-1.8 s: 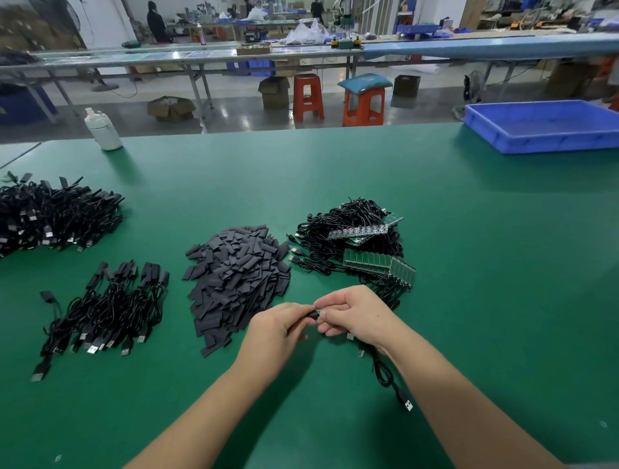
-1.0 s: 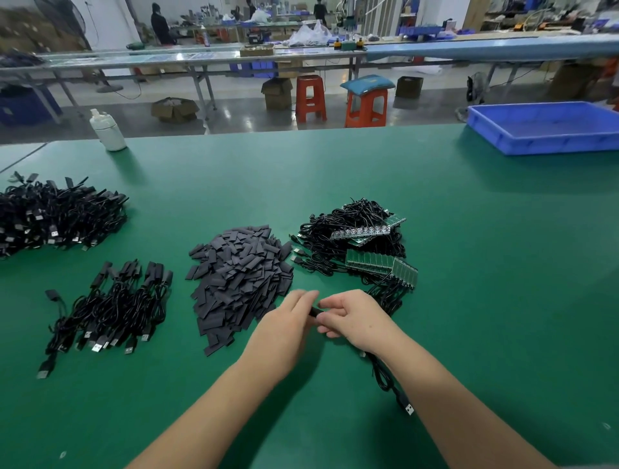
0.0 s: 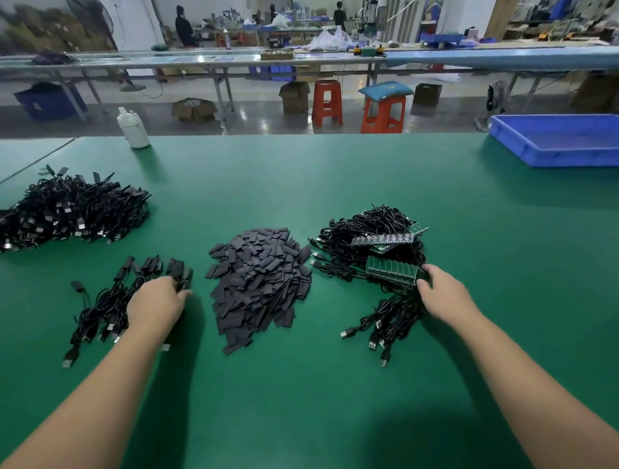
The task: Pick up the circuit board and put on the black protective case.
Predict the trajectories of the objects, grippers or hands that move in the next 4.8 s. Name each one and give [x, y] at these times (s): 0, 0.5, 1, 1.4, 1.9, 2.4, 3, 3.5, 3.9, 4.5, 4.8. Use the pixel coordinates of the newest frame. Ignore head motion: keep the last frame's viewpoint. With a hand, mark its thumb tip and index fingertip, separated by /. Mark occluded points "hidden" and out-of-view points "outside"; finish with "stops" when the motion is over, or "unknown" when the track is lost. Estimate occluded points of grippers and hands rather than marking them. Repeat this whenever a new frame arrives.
green circuit board strip with cables: [419, 277] [415, 282] [387, 271] [378, 269] [404, 265] [422, 271] stops
small circuit board with USB cable: hidden hidden hidden hidden [323, 256] [339, 282] [343, 333] [350, 324] [346, 335] [346, 336] [370, 324]
left hand: [187, 289]/[171, 298] [198, 282]/[194, 275] [376, 277]/[367, 292] [373, 273]/[366, 294] [327, 258]/[318, 279] [343, 287]/[337, 290] [273, 304]/[264, 298] [275, 297]/[271, 298] [284, 302]/[285, 298] [312, 353]/[321, 330] [319, 346]/[323, 343]
right hand: [419, 280]/[425, 266] [411, 271]/[411, 274] [379, 263]/[377, 265] [379, 260]/[378, 269] [405, 252]/[404, 257] [347, 285]/[337, 298] [349, 338]/[343, 346] [356, 329]/[354, 339] [355, 335]/[347, 348] [350, 333]/[339, 335] [377, 325]/[364, 316]

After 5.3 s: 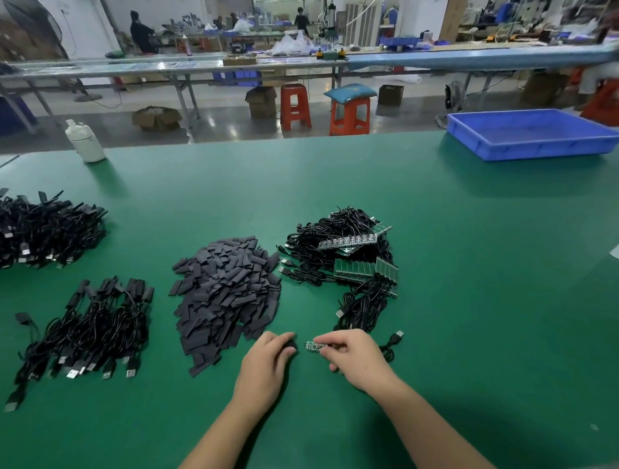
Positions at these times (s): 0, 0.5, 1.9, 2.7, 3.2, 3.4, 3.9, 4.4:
small circuit board with USB cable: [315, 346] [307, 343] [307, 342] [307, 331] [312, 332] stops
black protective case: [291, 344] [289, 346] [294, 343] [299, 332] [308, 332] stops
left hand: [291, 346]/[294, 333] [290, 355]/[293, 335] [295, 351]/[298, 333] [303, 334]/[306, 328] [308, 332]/[312, 329] [304, 335]/[309, 328] [290, 345]/[308, 323] [292, 340]/[309, 321]
right hand: [322, 349]/[313, 340] [315, 348]/[307, 339] [311, 348]/[305, 340] [308, 332]/[305, 329] [318, 332]/[312, 347] [317, 334]/[315, 350] [316, 332]/[314, 349] [314, 330]/[310, 345]

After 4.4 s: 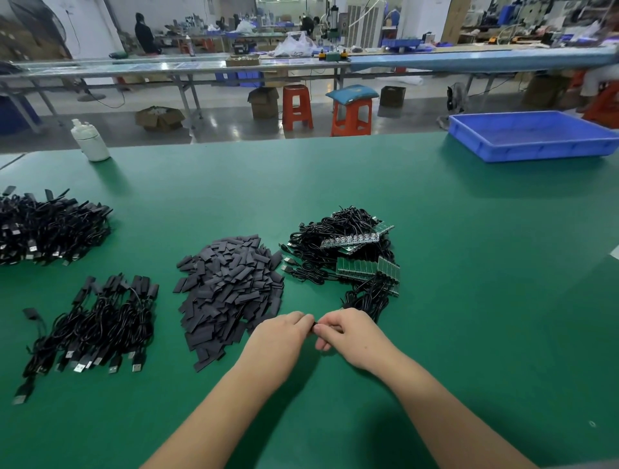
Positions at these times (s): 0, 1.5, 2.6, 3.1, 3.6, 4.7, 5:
green circuit board strip with cables: [388, 269] [388, 269] [359, 270] [372, 261] [375, 247] [387, 248] [387, 248]
small circuit board with USB cable: [315, 325] [133, 315] hidden hidden hidden hidden hidden
small circuit board with USB cable: hidden hidden hidden [325, 257] [295, 269] [313, 330] [312, 333]
left hand: [295, 336]/[312, 318] [135, 311]/[110, 326] [343, 276]/[333, 297] [329, 258]/[323, 282] [303, 271]/[299, 278] [253, 313]/[256, 314] [258, 309]/[257, 285]
right hand: [317, 326]/[313, 341] [392, 275]/[404, 259] [346, 269]/[348, 264] [354, 256]/[358, 253] [372, 256]/[372, 229] [324, 337]/[315, 329] [322, 339]/[314, 331]

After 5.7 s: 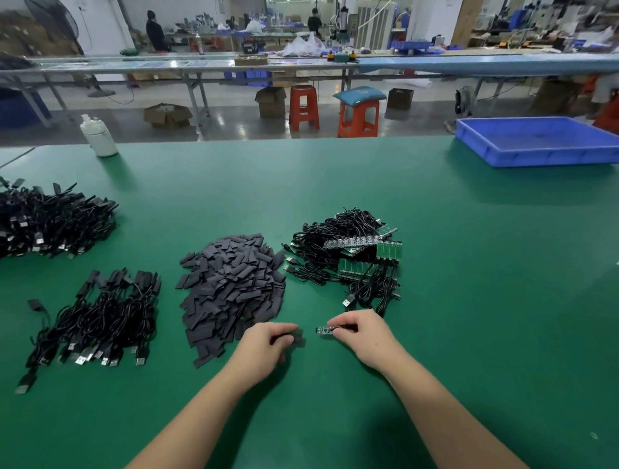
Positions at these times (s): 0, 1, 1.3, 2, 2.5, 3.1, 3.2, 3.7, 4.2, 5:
small circuit board with USB cable: [325, 331] [322, 322] [324, 322] [322, 320] [321, 331] [319, 333] [320, 334] [322, 332] [321, 337] [321, 307]
black protective case: [295, 334] [309, 323] [310, 322] [305, 325] [308, 330] [311, 333] [313, 334] [317, 332] [319, 337] [320, 306]
left hand: [290, 337]/[299, 327] [305, 327]/[315, 321] [306, 326]/[313, 316] [303, 328]/[309, 320] [309, 334]/[315, 323] [311, 333]/[314, 323] [313, 333]/[316, 322] [315, 332]/[320, 325] [317, 336]/[324, 329] [318, 328]/[304, 291]
right hand: [332, 329]/[326, 323] [330, 323]/[324, 316] [329, 323]/[324, 318] [329, 321]/[323, 318] [325, 328]/[320, 326] [322, 333]/[317, 328] [321, 334]/[317, 323] [326, 329]/[322, 343] [323, 332]/[317, 344] [323, 318]/[317, 322]

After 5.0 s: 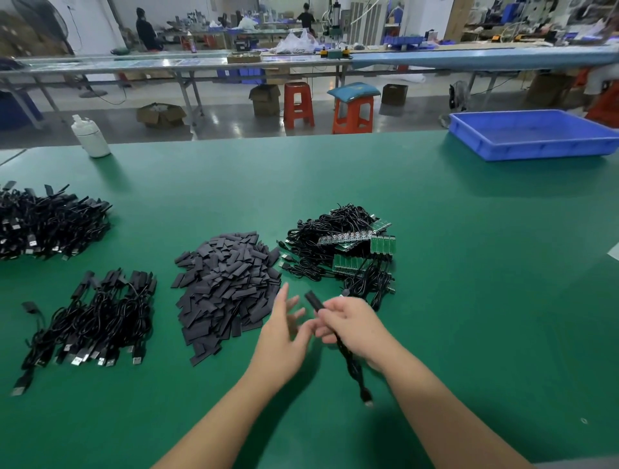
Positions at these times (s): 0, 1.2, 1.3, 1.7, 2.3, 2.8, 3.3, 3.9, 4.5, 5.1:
green circuit board strip with cables: [382, 246] [363, 254] [355, 254] [343, 257] [377, 248] [362, 249] stops
small circuit board with USB cable: hidden hidden hidden hidden [297, 259] [322, 282] [307, 275] [307, 333] [311, 333] [312, 335]
left hand: [313, 323]/[298, 286] [167, 291]/[166, 282] [222, 281]/[227, 276] [332, 265]/[336, 275] [303, 262]/[294, 283] [331, 294]/[332, 291] [318, 279]/[322, 278] [248, 294]/[246, 282] [261, 288]/[265, 289] [289, 337]/[290, 329]
right hand: [318, 313]/[312, 317] [362, 245]/[378, 250] [354, 244]/[369, 250] [333, 256]/[343, 266] [371, 244]/[372, 254] [355, 261]/[362, 234] [322, 263]/[318, 297] [316, 332]/[314, 344] [324, 334]/[317, 335] [316, 332]/[315, 341]

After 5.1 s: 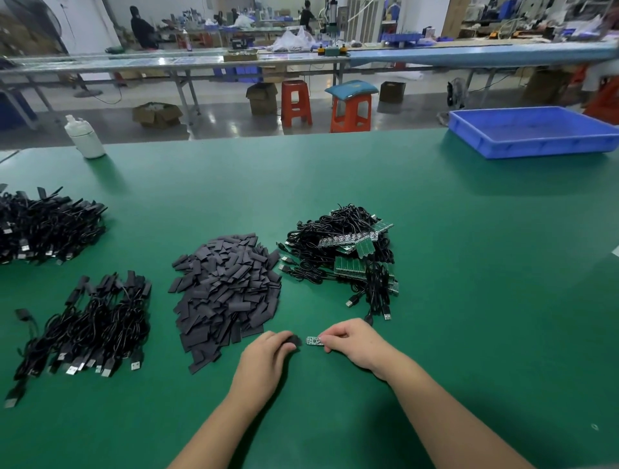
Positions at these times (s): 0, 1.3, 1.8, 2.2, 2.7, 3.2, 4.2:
black protective case: [294, 340] [302, 347] [303, 344] [301, 343] [314, 344] [318, 343] [317, 332]
left hand: [291, 343]/[292, 334] [299, 353]/[303, 344] [303, 357]/[302, 341] [301, 351]/[299, 337] [314, 346]/[316, 337] [309, 354]/[319, 340] [306, 328]/[309, 313]

